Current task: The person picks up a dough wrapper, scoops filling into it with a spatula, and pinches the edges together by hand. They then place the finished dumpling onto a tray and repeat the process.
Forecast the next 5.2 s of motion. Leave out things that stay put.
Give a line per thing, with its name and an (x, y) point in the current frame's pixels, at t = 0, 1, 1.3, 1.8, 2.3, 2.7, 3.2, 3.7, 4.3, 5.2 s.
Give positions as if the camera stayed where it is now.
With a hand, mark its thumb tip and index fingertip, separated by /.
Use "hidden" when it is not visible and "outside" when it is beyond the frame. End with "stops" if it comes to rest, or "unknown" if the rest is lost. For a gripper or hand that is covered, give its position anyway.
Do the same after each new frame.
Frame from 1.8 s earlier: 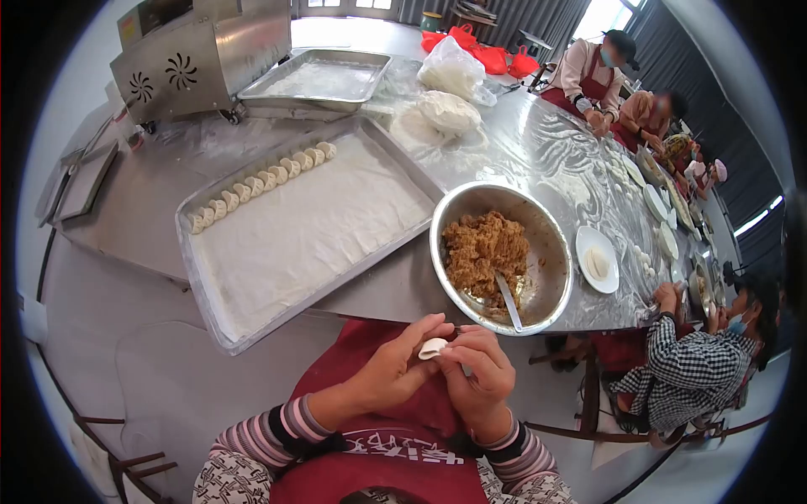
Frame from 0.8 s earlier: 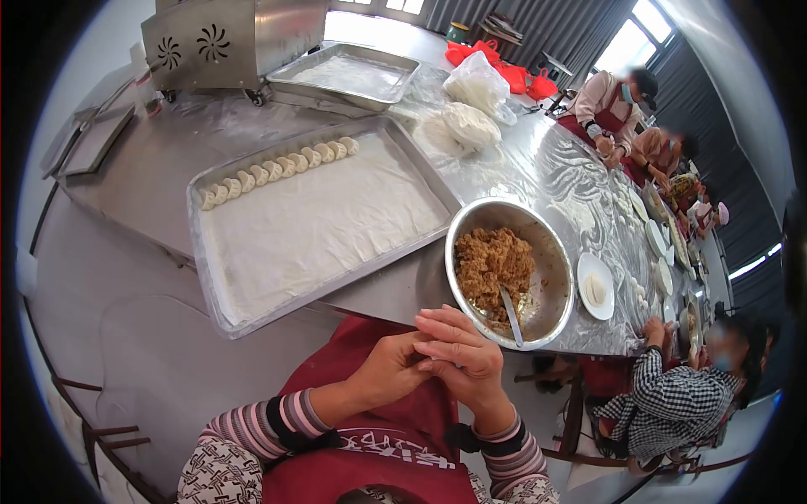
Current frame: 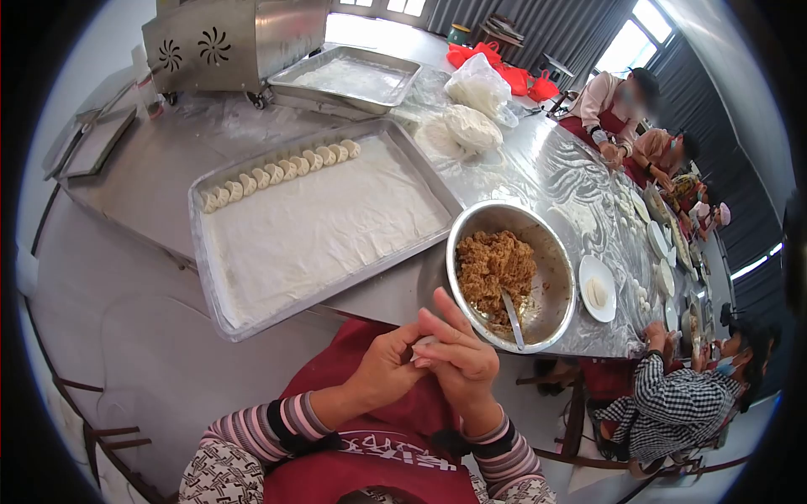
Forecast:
white crescent dumpling: (424, 344) (435, 337) (434, 334) (436, 339) (421, 342) (411, 344) (364, 317) (319, 288) (374, 138) (370, 132)
left hand: (439, 363)/(444, 329) (453, 348)/(454, 320) (453, 346)/(451, 319) (415, 317)/(456, 318) (402, 306)/(448, 320) (392, 296)/(440, 318) (359, 282)/(416, 307) (277, 232)/(336, 247) (283, 263)/(300, 261) (288, 268)/(298, 262)
right hand: (413, 367)/(416, 346) (443, 346)/(452, 314) (444, 341)/(456, 312) (442, 342)/(450, 321) (424, 346)/(426, 329) (412, 343)/(406, 330) (382, 351)/(374, 339) (331, 300)/(305, 257) (364, 135)/(374, 137) (371, 119)/(380, 119)

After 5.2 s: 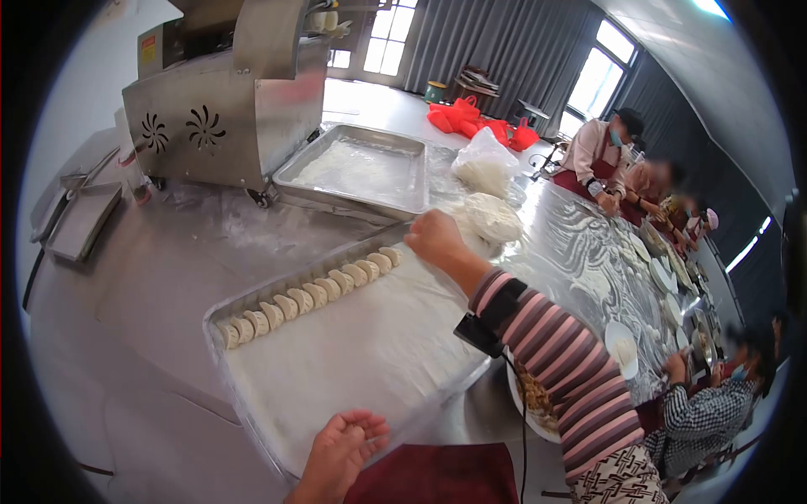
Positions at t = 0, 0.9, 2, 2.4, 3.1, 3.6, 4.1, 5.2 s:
round dough wrapper / dumpling: hidden (631, 354) (628, 333) (521, 397) (485, 422) (495, 434) (494, 436) (534, 409)
flat metal spatula: (560, 409) (560, 409) (560, 409) (560, 408) (560, 404) (565, 388) (563, 409) (571, 434)
left hand: (362, 428)/(366, 415) (472, 451)/(472, 436) (567, 412)/(564, 411) (520, 382)/(529, 374) (501, 421)/(499, 406) (507, 425)/(506, 417) (500, 428)/(504, 418) (526, 390)/(542, 386)
right hand: (408, 237)/(416, 234) (643, 367)/(646, 365) (638, 329)/(637, 321) (563, 430)/(568, 417) (579, 429)/(575, 419) (582, 399)/(580, 394) (575, 411)/(573, 406) (598, 456)/(601, 449)

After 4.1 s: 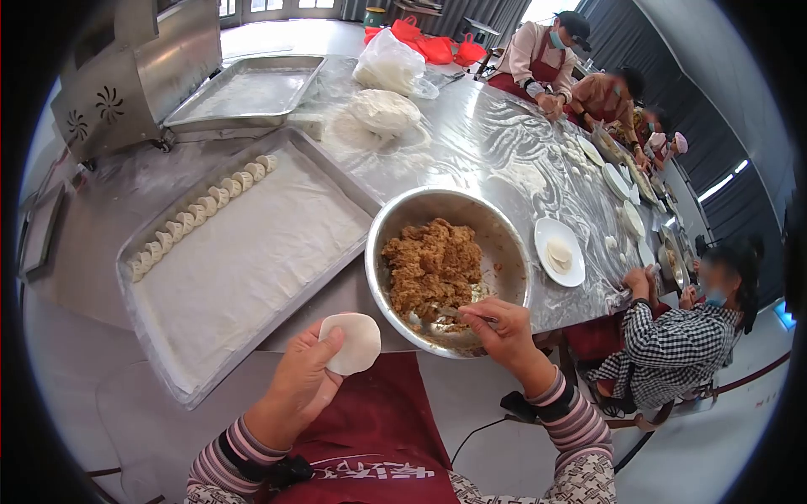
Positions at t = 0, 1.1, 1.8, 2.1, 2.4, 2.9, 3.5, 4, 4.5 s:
round dough wrapper / dumpling: (351, 343) (402, 311) (370, 317) (388, 315) (395, 313) (391, 319) (397, 339) (387, 333) (384, 362)
flat metal spatula: (462, 315) (446, 348) (462, 307) (452, 309) (404, 346) (420, 344) (447, 330) (500, 298) (469, 345)
left hand: (340, 329)/(354, 318) (370, 280)/(403, 278) (335, 289)/(373, 288) (355, 286)/(393, 287) (355, 286)/(394, 283) (354, 291)/(393, 292) (353, 297)/(410, 311) (352, 297)/(398, 305) (345, 328)/(396, 335)
right hand: (468, 317)/(465, 310) (483, 385)/(482, 374) (490, 294)/(479, 296) (502, 324)/(492, 312) (426, 403)/(426, 391) (438, 412)/(437, 399) (505, 313)/(492, 313) (547, 300)/(536, 299) (465, 373)/(478, 341)

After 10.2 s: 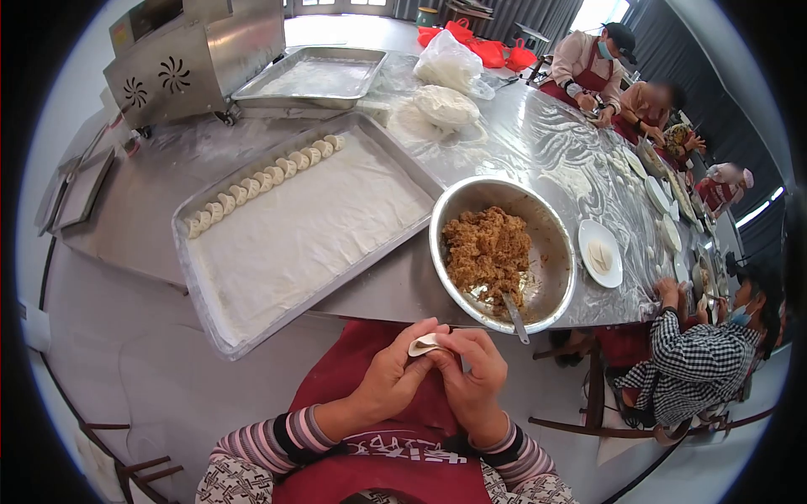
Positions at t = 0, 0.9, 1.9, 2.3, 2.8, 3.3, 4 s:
round dough wrapper / dumpling: (426, 344) (420, 344) (400, 342) (392, 341) (403, 333) (417, 339) (406, 351)
left hand: (430, 360)/(434, 321) (425, 364)/(423, 317) (424, 358)/(432, 329) (415, 353)/(416, 325) (418, 344)/(423, 310) (383, 308)/(438, 310) (379, 304)/(434, 329)
right hand: (432, 354)/(443, 346) (426, 352)/(429, 341) (402, 362)/(396, 347) (391, 353)/(386, 337) (397, 343)/(399, 319) (432, 337)/(432, 317) (409, 358)/(402, 339)

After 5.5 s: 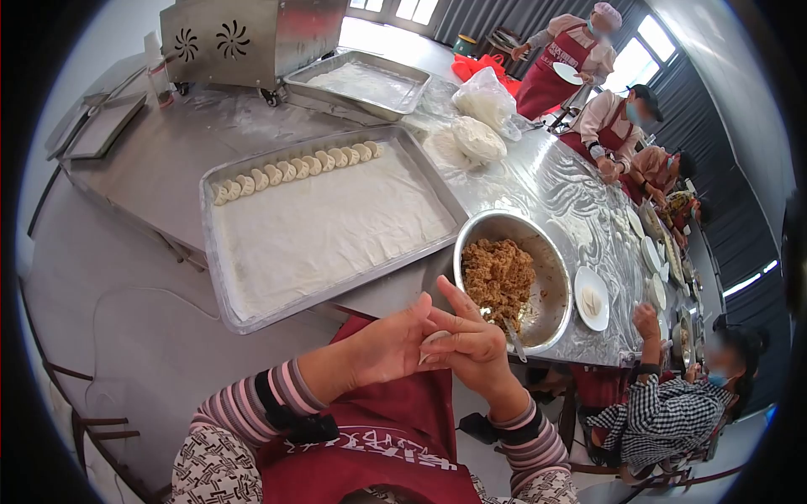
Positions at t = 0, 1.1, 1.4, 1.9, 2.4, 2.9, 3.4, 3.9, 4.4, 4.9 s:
round dough wrapper / dumpling: (431, 345) (428, 340) (425, 343) (408, 335) (400, 212) (396, 141) (389, 144) (379, 141) (371, 145) (381, 146)
left hand: (417, 292)/(461, 333) (406, 295)/(454, 317) (406, 295)/(454, 318) (385, 287)/(438, 312) (320, 251)/(380, 279) (303, 264)/(315, 258) stops
right hand: (427, 363)/(423, 343) (429, 341)/(436, 319) (429, 344)/(439, 323) (417, 335)/(421, 316) (349, 328)/(326, 290) (391, 141)/(395, 139) (390, 144)/(396, 142) (376, 139)/(384, 138) (378, 142)/(377, 143) (383, 135)/(385, 136)

